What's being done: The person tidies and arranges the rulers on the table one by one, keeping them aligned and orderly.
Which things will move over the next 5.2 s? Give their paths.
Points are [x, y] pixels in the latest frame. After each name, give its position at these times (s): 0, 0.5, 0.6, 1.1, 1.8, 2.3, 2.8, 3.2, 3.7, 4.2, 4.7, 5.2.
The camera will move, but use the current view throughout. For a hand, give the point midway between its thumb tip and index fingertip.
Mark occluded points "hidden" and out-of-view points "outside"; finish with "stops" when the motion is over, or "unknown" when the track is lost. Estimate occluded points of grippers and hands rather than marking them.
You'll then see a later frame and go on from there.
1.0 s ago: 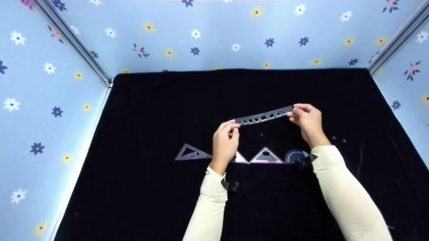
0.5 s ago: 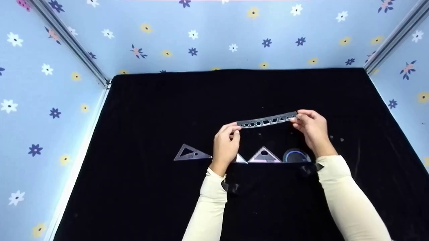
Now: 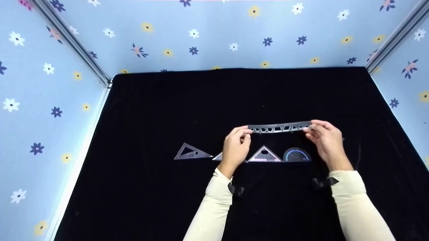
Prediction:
long ruler with stencil cutouts: [280, 128] [287, 131] [288, 132] [294, 133] [298, 134] [304, 135] [304, 136] [307, 135] [308, 135] stops
left hand: [246, 130] [251, 131] [253, 131] [261, 124] [269, 118] [277, 114] [280, 112] [284, 110] [286, 107] [290, 108] [295, 108] [300, 108]
right hand: [305, 120] [313, 124] [315, 126] [321, 134] [323, 141] [327, 147] [323, 152] [323, 153] [321, 156] stops

